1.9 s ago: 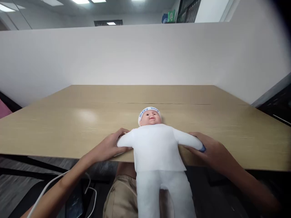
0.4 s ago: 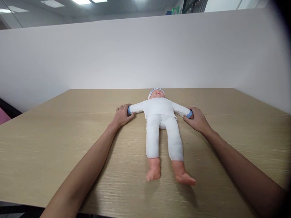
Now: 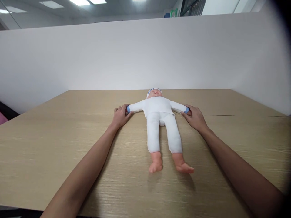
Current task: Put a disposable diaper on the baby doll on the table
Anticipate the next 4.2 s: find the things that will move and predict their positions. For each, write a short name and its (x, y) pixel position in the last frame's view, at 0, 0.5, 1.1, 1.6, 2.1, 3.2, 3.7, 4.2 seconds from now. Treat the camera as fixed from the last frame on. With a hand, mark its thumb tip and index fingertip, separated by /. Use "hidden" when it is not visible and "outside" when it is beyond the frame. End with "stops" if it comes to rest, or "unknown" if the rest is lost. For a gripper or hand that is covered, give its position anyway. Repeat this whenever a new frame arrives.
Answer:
left hand: (133, 111)/(129, 106) (131, 112)/(128, 106) (129, 113)/(129, 106) (128, 113)/(129, 106) (129, 114)/(129, 107) outside unknown

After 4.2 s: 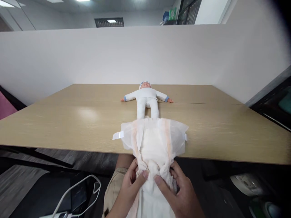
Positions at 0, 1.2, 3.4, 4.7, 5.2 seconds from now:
baby doll in white outfit: (147, 97) (147, 97) (143, 96) (142, 93) (142, 93)
white disposable diaper: (152, 167) (148, 156) (142, 112) (144, 113) (145, 99)
left hand: (146, 170)/(147, 165) (140, 121)/(157, 117) (137, 113)/(142, 105) (138, 120)/(139, 116) (140, 90)/(139, 94)
right hand: (155, 174)/(157, 166) (147, 148)/(139, 136) (157, 105)/(152, 107) (155, 119)/(149, 115) (152, 92)/(151, 95)

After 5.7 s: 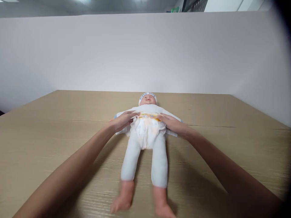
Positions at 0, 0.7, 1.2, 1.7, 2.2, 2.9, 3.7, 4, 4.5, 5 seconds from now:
white disposable diaper: (147, 129) (150, 140) (152, 142) (150, 143) (147, 142) (147, 146) (148, 144) (148, 147) (151, 143) (151, 144)
left hand: (142, 113)/(141, 118) (151, 117)/(149, 115) (168, 137)/(165, 126) (148, 132)/(150, 118) (127, 139)/(121, 138) (143, 125)/(134, 133) (139, 129)/(132, 127) (145, 165)/(144, 169) (151, 162)/(139, 164) (147, 162)/(143, 163)
right hand: (156, 114)/(153, 118) (177, 141)/(183, 143) (178, 128)/(185, 136) (164, 142)/(159, 130) (138, 130)/(141, 128) (135, 132)/(144, 133) (148, 126)/(150, 125) (147, 168)/(151, 171) (157, 164)/(160, 170) (155, 170)/(153, 165)

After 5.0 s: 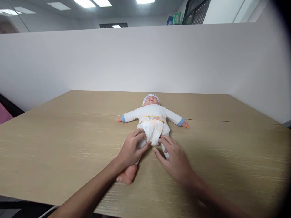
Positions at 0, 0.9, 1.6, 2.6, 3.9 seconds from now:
baby doll in white outfit: (153, 122) (153, 122) (153, 122) (152, 123) outside
white disposable diaper: (153, 129) (153, 130) (153, 131) (153, 131) outside
left hand: (151, 142)/(148, 143) (148, 139)/(140, 132) (147, 134)/(148, 134) (136, 121)/(134, 113) outside
right hand: (156, 148)/(155, 145) (161, 140)/(166, 137) (159, 139)/(161, 142) (173, 124)/(176, 116) outside

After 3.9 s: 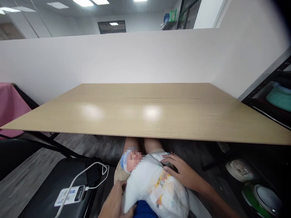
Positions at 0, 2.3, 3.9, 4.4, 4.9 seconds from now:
baby doll in white outfit: (157, 185) (149, 179) hidden (143, 183) (153, 180)
white disposable diaper: (169, 194) (170, 160) (163, 162) (163, 162) hidden
left hand: (135, 203)/(132, 187) (180, 200)/(178, 185) unknown
right hand: (166, 167)/(160, 164) (174, 168)/(175, 167) (178, 146)/(173, 143) (146, 162)/(145, 157) (167, 156)/(161, 143)

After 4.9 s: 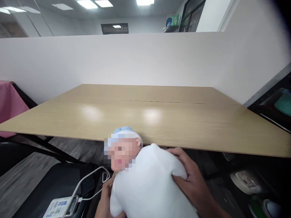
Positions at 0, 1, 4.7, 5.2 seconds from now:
baby doll in white outfit: (157, 203) (159, 147) (154, 98) (154, 98)
left hand: (128, 194)/(120, 175) (133, 134)/(129, 129) (131, 165)/(130, 168) (130, 164)/(130, 168)
right hand: (173, 171)/(165, 155) (184, 135)/(183, 131) unknown

